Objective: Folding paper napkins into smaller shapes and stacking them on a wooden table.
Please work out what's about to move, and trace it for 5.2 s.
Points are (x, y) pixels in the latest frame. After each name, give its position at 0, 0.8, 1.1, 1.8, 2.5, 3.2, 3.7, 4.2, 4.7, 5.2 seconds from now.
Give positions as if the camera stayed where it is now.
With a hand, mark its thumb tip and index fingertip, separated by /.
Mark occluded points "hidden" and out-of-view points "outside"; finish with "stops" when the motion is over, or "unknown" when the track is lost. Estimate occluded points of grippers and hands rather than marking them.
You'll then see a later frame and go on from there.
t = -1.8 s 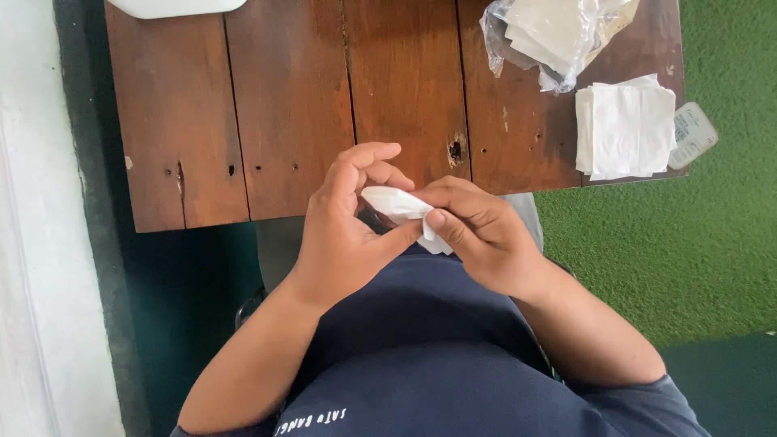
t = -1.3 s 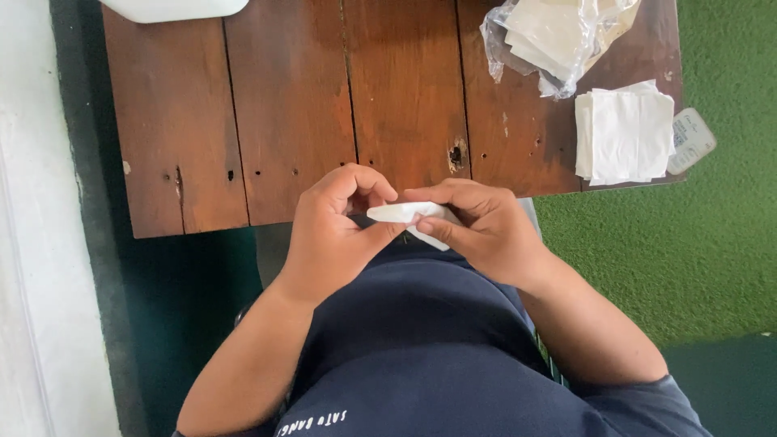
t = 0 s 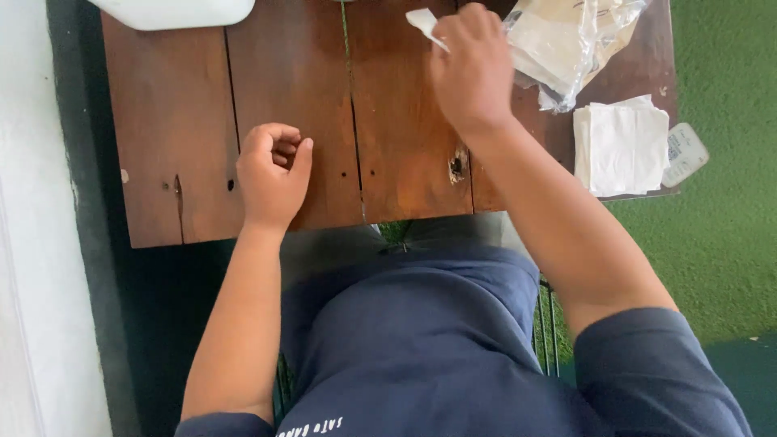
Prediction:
white paper napkin: (626, 147) (626, 147) (626, 147) (626, 147) (631, 143) (605, 129) (417, 172) (392, 149) (410, 105) (396, 126)
left hand: (306, 140)/(301, 139) (315, 149)/(313, 146) (315, 148)/(313, 145) (321, 149)/(315, 147) (320, 152)/(316, 147) (331, 155)/(324, 143) (405, 178)/(401, 163) (376, 151)/(364, 126) (374, 168)/(374, 135) (373, 167)/(372, 151)
right hand: (447, 42)/(441, 39) (366, 88)/(410, 21) (446, 85)/(462, 43) (587, 177)/(621, 160) (606, 175)/(617, 177) (591, 168)/(584, 174) (483, 144)/(489, 130) (436, 171)/(433, 178) (434, 160)/(438, 140) (430, 155)/(429, 152)

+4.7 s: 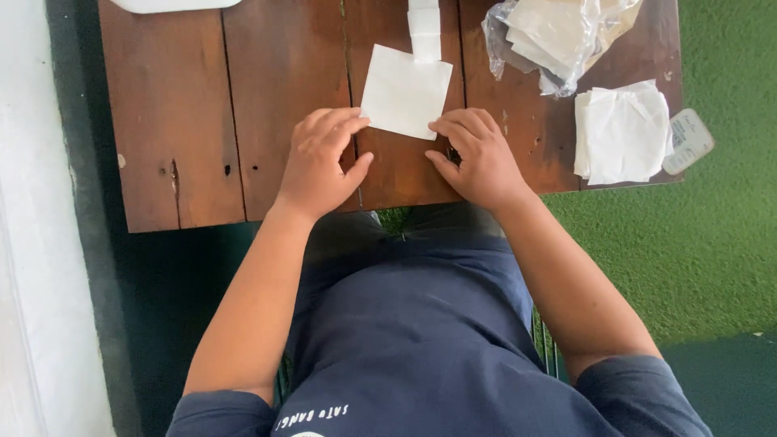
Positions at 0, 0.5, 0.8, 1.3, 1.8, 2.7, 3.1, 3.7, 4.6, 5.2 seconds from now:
white paper napkin: (406, 92) (391, 113) (389, 116) (389, 119) (389, 119) (391, 127) stops
left hand: (370, 157)/(370, 123) (369, 156)/(368, 140) (371, 156)/(368, 152) (366, 162)/(365, 160) (366, 167)/(365, 155) (356, 152)/(358, 153) (361, 156)/(360, 140) (365, 157)/(364, 154) (364, 131)/(348, 144) (367, 132)/(348, 149)
right hand: (431, 149)/(434, 129) (427, 143)/(426, 140) (430, 143)/(429, 142) (433, 142)/(430, 143) (432, 141)/(431, 143) (421, 160)/(431, 132) (428, 146)/(429, 143) (431, 149)/(430, 146) (427, 127)/(440, 140) (427, 128)/(441, 141)

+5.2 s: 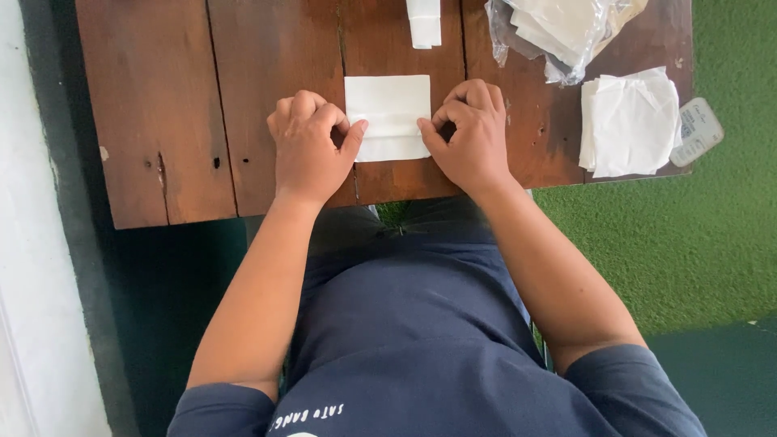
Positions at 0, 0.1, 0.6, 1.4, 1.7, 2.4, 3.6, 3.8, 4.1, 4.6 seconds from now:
white paper napkin: (388, 118) (388, 118) (387, 119) (386, 112) (386, 114) (387, 117) (382, 62) (390, 118) (398, 92) (395, 60)
left hand: (364, 123)/(343, 141) (363, 124)/(341, 142) (363, 124)/(337, 144) (364, 121)/(340, 141) (363, 122)/(342, 139) (364, 124)/(336, 143) (359, 128)/(339, 147) (354, 132)/(342, 132) (351, 146)/(332, 94) (350, 146)/(321, 85)
right hand: (426, 119)/(441, 133) (427, 119)/(442, 130) (424, 120)/(430, 125) (366, 125)/(428, 73) (388, 122)/(433, 73) (412, 119)/(446, 81) (403, 110)/(385, 118) (408, 146)/(403, 139) (428, 97)/(441, 44) (427, 74)/(398, 78)

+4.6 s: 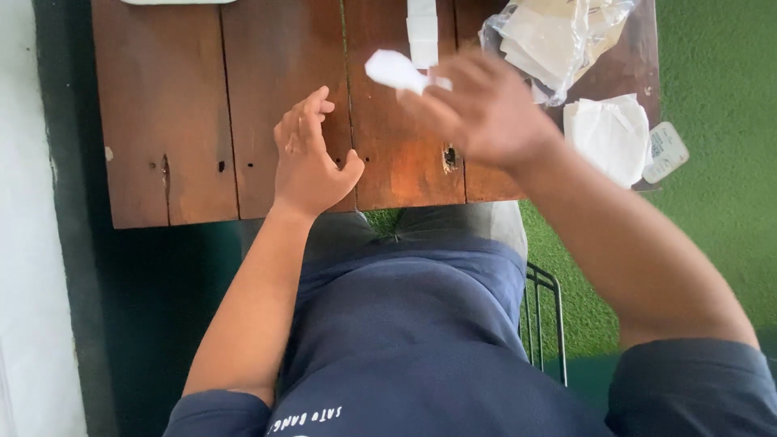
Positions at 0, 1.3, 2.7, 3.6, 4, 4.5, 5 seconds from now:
white paper napkin: (401, 73) (413, 144) (407, 134) stops
left hand: (352, 153)/(328, 95) (408, 192)/(401, 177) (384, 153)/(384, 133) (374, 154)/(382, 128) (370, 156)/(382, 127) (365, 158)/(388, 133) (368, 162)/(386, 151)
right hand: (428, 87)/(404, 89) (426, 190)/(427, 177) (427, 144)/(439, 155) (424, 141)/(443, 157) (423, 142)/(444, 157) (422, 142)/(444, 156) (417, 144)/(425, 132)

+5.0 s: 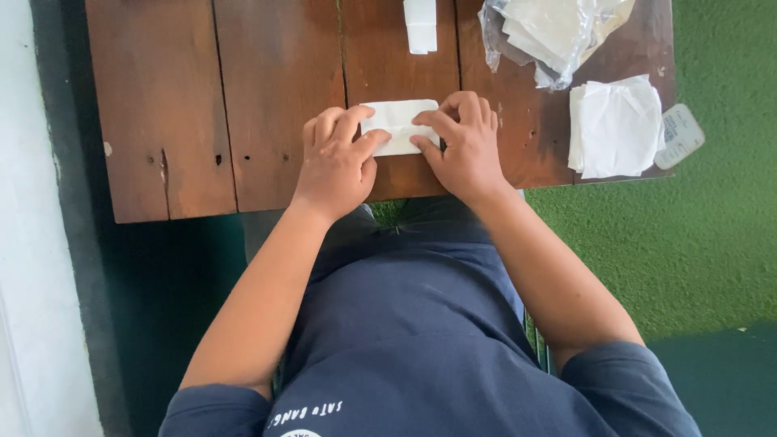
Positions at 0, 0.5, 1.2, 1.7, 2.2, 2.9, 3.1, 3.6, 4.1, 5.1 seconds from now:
white paper napkin: (399, 127) (396, 129) (393, 127) (392, 121) (400, 115) (399, 113) (399, 114) (393, 114) (393, 115) (376, 118)
left hand: (364, 154)/(383, 143) (369, 157)/(376, 138) (381, 157)/(369, 134) (363, 135)/(363, 133) (364, 116)/(359, 121) (369, 110)/(354, 127) (368, 106)/(355, 124) (367, 108)/(349, 100) (393, 159)/(368, 98) (391, 139)/(386, 115)
right hand: (414, 135)/(423, 122) (413, 139)/(408, 132) (404, 151)/(404, 134) (413, 134)/(413, 128) (419, 115)/(429, 120) (415, 120)/(447, 95) (387, 142)/(414, 89) (373, 180)/(395, 103) (396, 165)/(409, 102) (388, 134)/(383, 153)

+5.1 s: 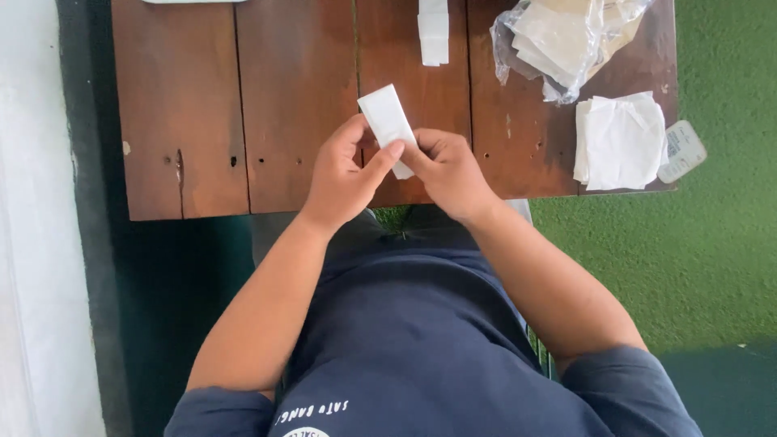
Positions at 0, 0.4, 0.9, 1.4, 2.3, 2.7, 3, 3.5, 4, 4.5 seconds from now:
white paper napkin: (390, 129) (409, 172) (415, 191) (419, 190) (430, 202) (426, 187) (429, 181) (434, 187) (439, 192) (442, 198)
left hand: (405, 148)/(400, 126) (416, 174)/(402, 130) (418, 211)/(417, 181) (411, 216)/(413, 184) (405, 216)/(419, 184) (412, 197)/(400, 196) (415, 192)/(398, 197) (414, 199)/(403, 205) (413, 202)/(413, 218) (413, 206)/(417, 228)
right hand: (400, 144)/(395, 162) (430, 156)/(433, 130) (429, 183)/(433, 155) (418, 207)/(423, 187) (440, 228)/(443, 215) (430, 209)/(462, 151) (425, 201)/(462, 145) (441, 190)/(466, 136) (444, 182)/(475, 132) (451, 173)/(435, 159)

